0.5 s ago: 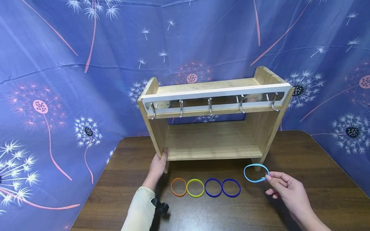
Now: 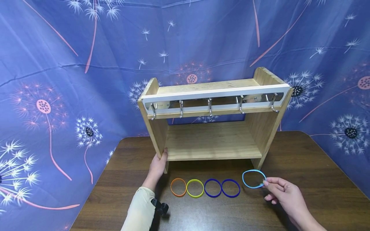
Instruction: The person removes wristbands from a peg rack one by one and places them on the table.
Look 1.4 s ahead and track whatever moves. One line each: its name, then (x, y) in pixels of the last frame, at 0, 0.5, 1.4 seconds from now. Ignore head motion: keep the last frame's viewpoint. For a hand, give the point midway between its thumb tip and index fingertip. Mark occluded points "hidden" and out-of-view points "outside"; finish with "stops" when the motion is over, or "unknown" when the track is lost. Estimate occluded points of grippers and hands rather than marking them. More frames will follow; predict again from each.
light blue wristband: (254, 179) (252, 185) (250, 191)
right hand: (269, 184) (267, 188) (265, 195)

